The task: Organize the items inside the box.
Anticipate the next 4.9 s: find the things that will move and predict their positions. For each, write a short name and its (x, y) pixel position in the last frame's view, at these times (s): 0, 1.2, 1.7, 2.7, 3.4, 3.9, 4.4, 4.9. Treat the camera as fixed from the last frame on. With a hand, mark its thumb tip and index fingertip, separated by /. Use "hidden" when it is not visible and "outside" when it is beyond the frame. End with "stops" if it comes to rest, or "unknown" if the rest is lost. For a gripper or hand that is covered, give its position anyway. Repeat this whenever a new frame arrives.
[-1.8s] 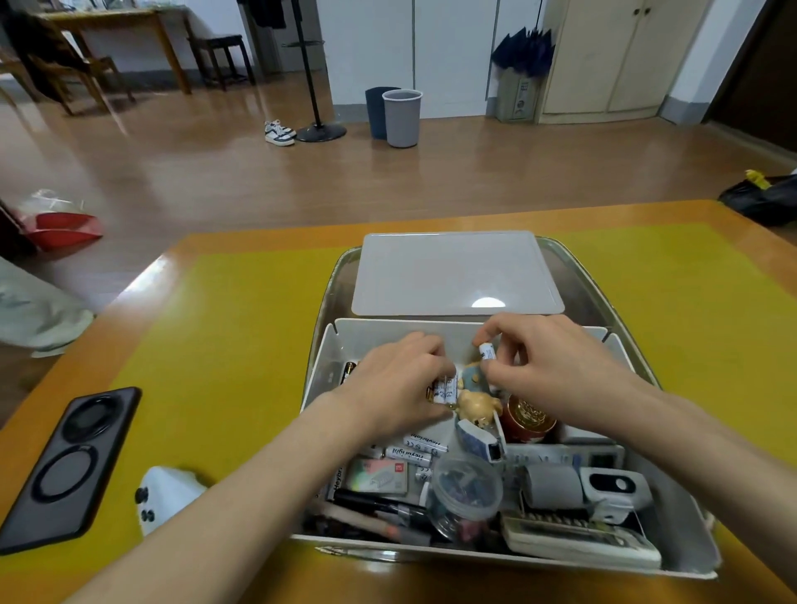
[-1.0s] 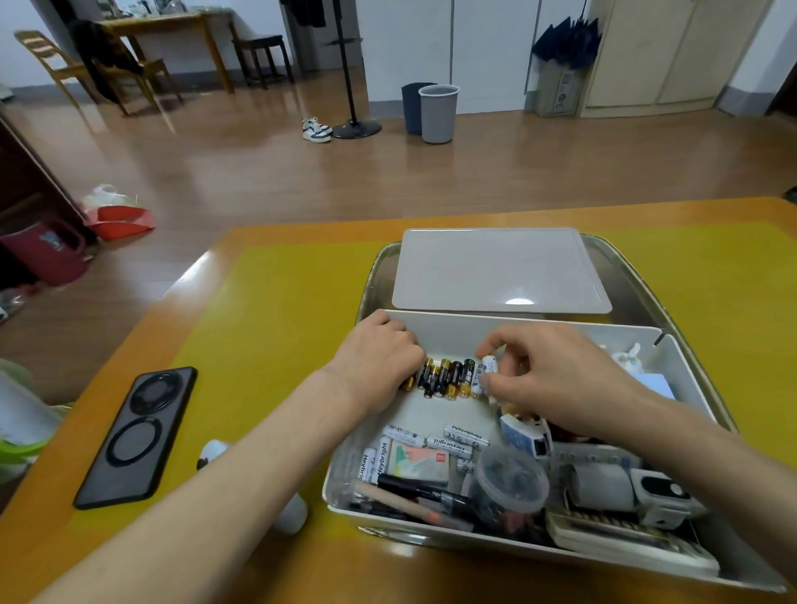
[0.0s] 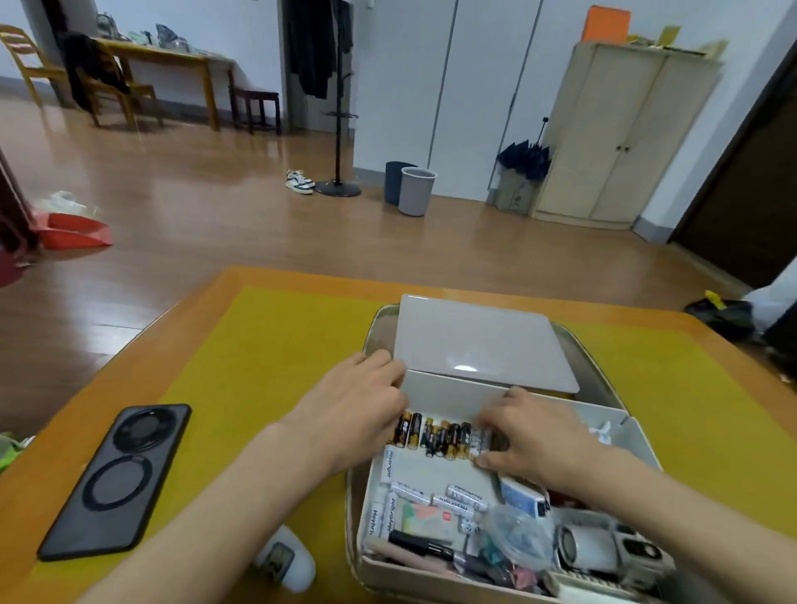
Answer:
white battery: (467, 497) (456, 491) (488, 428) hidden hidden hidden hidden hidden
white battery: (453, 506) (453, 506) (453, 506) (453, 506) (442, 467) (406, 463) stops
white battery: (410, 493) (410, 493) (410, 493) (410, 493) (410, 493) (410, 493) (405, 497) (439, 478)
left hand: (402, 409)/(398, 412) (430, 431)/(419, 426) (463, 442)/(453, 427) (411, 420)/(423, 411) (390, 486)/(397, 435) (407, 446)/(407, 430) (415, 421)/(409, 417) (401, 434)/(408, 436)
right hand: (474, 454)/(479, 425) (469, 486)/(465, 479) (498, 435)/(491, 422) (472, 448)/(471, 450) (441, 470)/(446, 456) (434, 461)/(419, 462) (415, 516)/(422, 502) (459, 459)/(444, 468)

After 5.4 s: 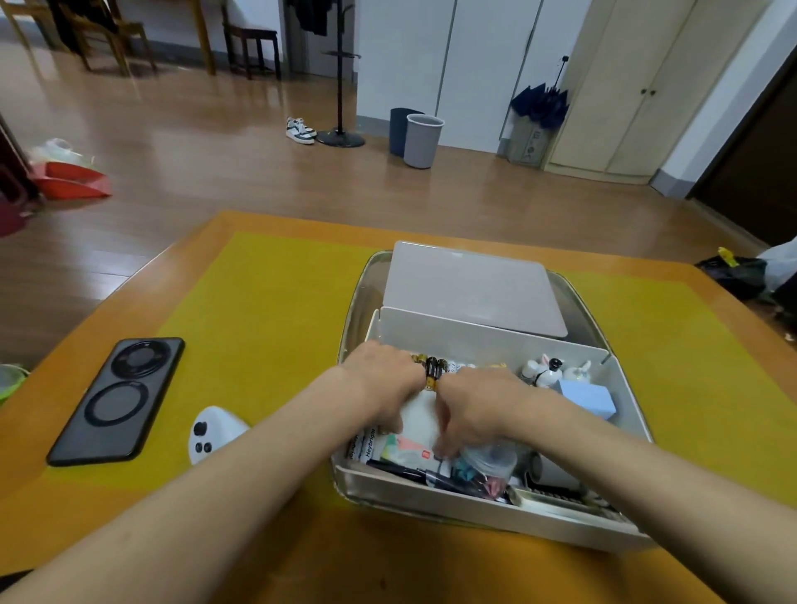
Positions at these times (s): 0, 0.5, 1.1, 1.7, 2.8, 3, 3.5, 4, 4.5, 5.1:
clear round plastic container: (487, 466) (487, 466) (487, 466) (487, 466) (487, 466) (487, 466) (488, 454) (518, 401) (504, 372) (542, 376)
white battery: (425, 413) (431, 416) (403, 400) stops
white battery: hidden hidden hidden hidden (449, 399) (436, 409) hidden hidden hidden hidden
white battery: (357, 444) (357, 444) (357, 444) (357, 444) (357, 444) (371, 437) (404, 419) (434, 403) (427, 403) hidden
left hand: (403, 425)/(406, 394) (399, 415)/(400, 379) (375, 412)/(383, 371) (377, 402)/(388, 378) (397, 363)/(390, 365) (372, 428)/(376, 417) (354, 446)/(366, 433) (429, 400)/(446, 396) (450, 424)/(452, 400) (506, 457)/(469, 426)
right hand: (433, 452)/(452, 426) (428, 391)/(452, 405) (393, 419)/(404, 388) (410, 436)/(414, 434) (429, 399)/(451, 380) (425, 395)/(441, 384) (492, 473)/(459, 417) (536, 430)/(518, 367) (503, 393)/(502, 347) (540, 401)/(536, 346)

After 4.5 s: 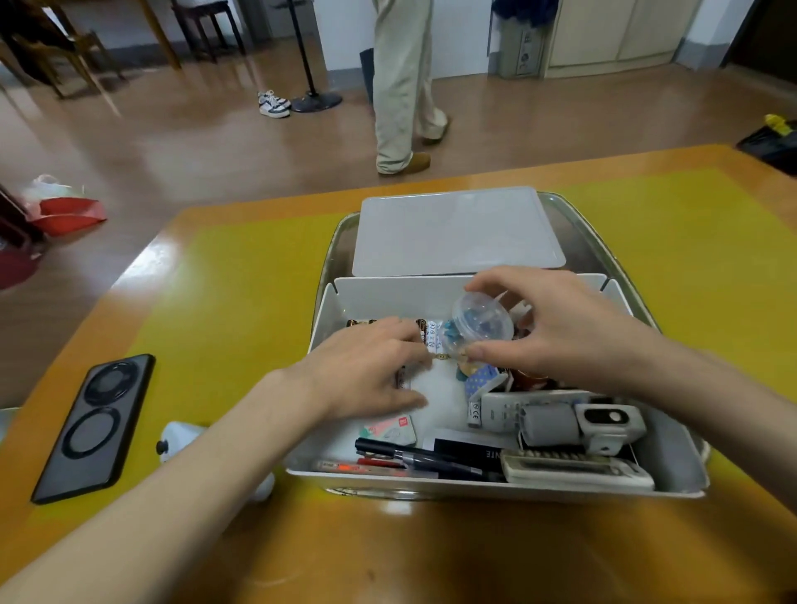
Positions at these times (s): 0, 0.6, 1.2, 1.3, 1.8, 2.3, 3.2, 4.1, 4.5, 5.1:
clear round plastic container: (477, 326) (521, 322) (493, 332) (491, 330) (451, 336) (430, 365) (439, 372) (439, 373) (439, 372) (440, 367)
left hand: (426, 394)/(429, 366) (495, 418)/(452, 391) (419, 369)/(403, 368) (416, 378)/(406, 372) (419, 388)/(409, 354) (381, 381)/(388, 349) (424, 389)/(419, 339) (422, 391)/(416, 343) (418, 392)/(416, 344) (410, 379)/(416, 342)
right hand: (467, 354)/(464, 299) (510, 355)/(503, 290) (477, 355)/(474, 296) (472, 355)/(471, 296) (435, 361)/(441, 308) (419, 395)/(414, 346) (416, 388)/(471, 353) (413, 383)/(457, 348) (434, 400)/(433, 358) (473, 351)/(472, 326)

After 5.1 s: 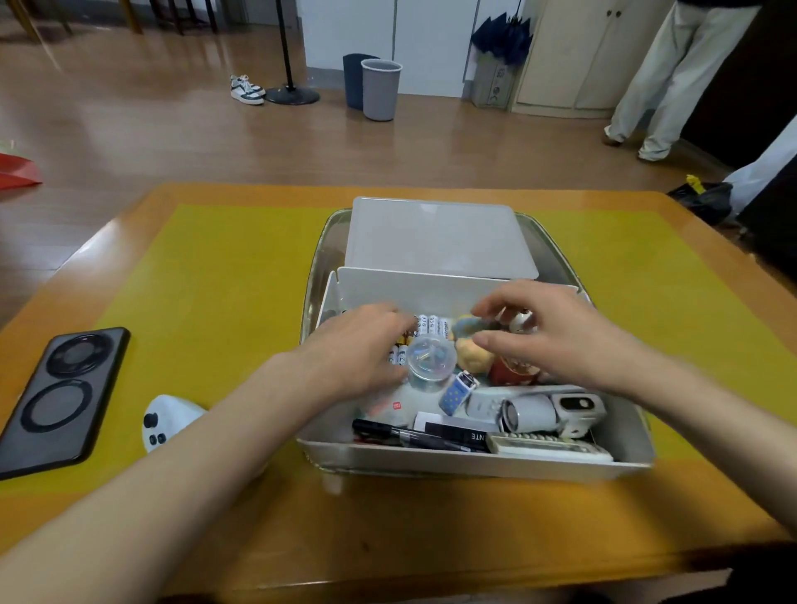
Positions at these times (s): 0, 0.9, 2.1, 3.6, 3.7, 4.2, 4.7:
white and gray pocket microscope: (553, 413) (546, 423) (574, 355) hidden hidden hidden hidden
cream rectangular gadget: (549, 447) (549, 447) (558, 437) (549, 436) (548, 439) (543, 406) (548, 411)
slim black and white box: (452, 431) (452, 431) (452, 431) (452, 431) (452, 431) (452, 431) (469, 435)
left hand: (408, 366)/(413, 332) (484, 404)/(501, 378) (528, 438)/(507, 421) (421, 399)/(432, 378) (439, 409)/(440, 390) (478, 425)/(445, 402) (458, 426)/(440, 408)
right hand: (475, 341)/(472, 319) (578, 438)/(556, 398) (600, 368)/(595, 362) (547, 452)/(587, 411) (556, 447)/(588, 418) (553, 419)/(549, 389) (543, 426)/(546, 394)

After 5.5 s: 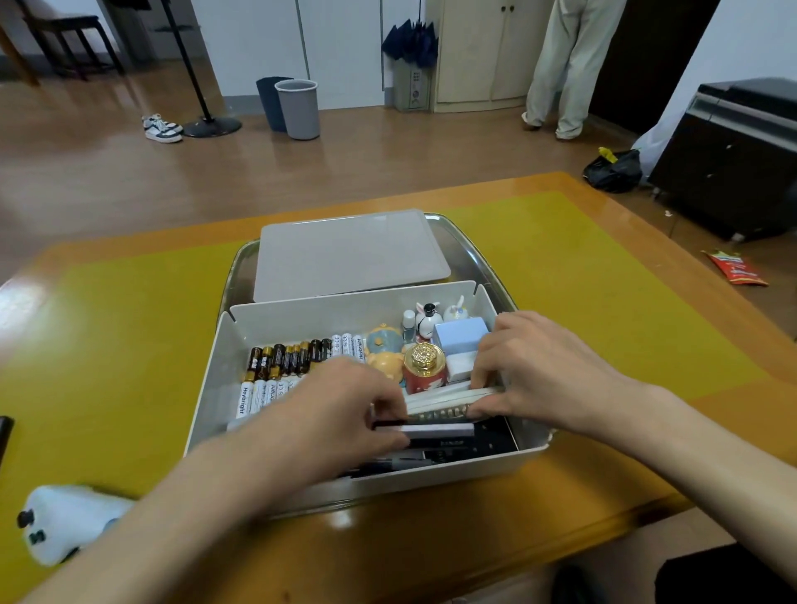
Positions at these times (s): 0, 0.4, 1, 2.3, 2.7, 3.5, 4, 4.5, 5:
cream rectangular gadget: (453, 401) (466, 411) (458, 402) (461, 409) (460, 421) (460, 426) (429, 433) stops
slim black and white box: (426, 435) (477, 441) (474, 449) stops
black and silver pen: (358, 465) (358, 465) (358, 465) (358, 465) (358, 465) (358, 465) (358, 465) (342, 453) (353, 458)
left hand: (412, 438)/(402, 422) (445, 432)/(432, 414) (430, 412)/(405, 413) (434, 414)/(435, 403) (411, 407)/(416, 386) (431, 445)/(423, 423) (339, 424)/(339, 412) (280, 454)/(270, 439) (288, 440)/(287, 389)
right hand: (461, 415)/(480, 389) (472, 421)/(468, 400) (463, 414)/(464, 397) (481, 446)/(473, 426) (489, 447)/(493, 435) (476, 443)/(470, 408) (446, 374)/(456, 367) (352, 469)/(379, 441) (335, 421)/(342, 390)

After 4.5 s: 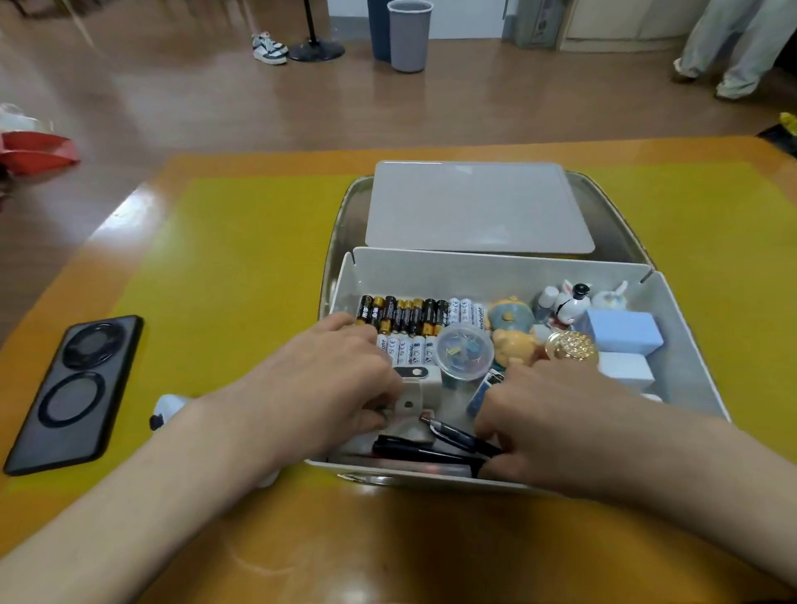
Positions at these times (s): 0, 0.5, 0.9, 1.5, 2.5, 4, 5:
small blue and white stapler: (484, 392) (486, 395) (481, 403) (473, 398) stops
eraser in green and pink sleeve: hidden (405, 424) (405, 424) (405, 424) hidden (460, 345) (514, 403)
black and silver pen: (463, 437) (479, 449) (479, 449) (479, 449) (463, 436) (464, 443) (464, 443)
left hand: (396, 421)/(385, 402) (403, 407)/(407, 351) (409, 387)/(414, 343) (416, 405)/(408, 369) (413, 427)/(390, 402) (375, 369)/(363, 365) (458, 402)/(448, 370)
right hand: (473, 458)/(507, 434) (470, 405)/(475, 368) (483, 409)/(483, 382) (466, 415)/(503, 390) (483, 466)/(518, 443) (457, 396)/(473, 321) (507, 418)/(545, 397)

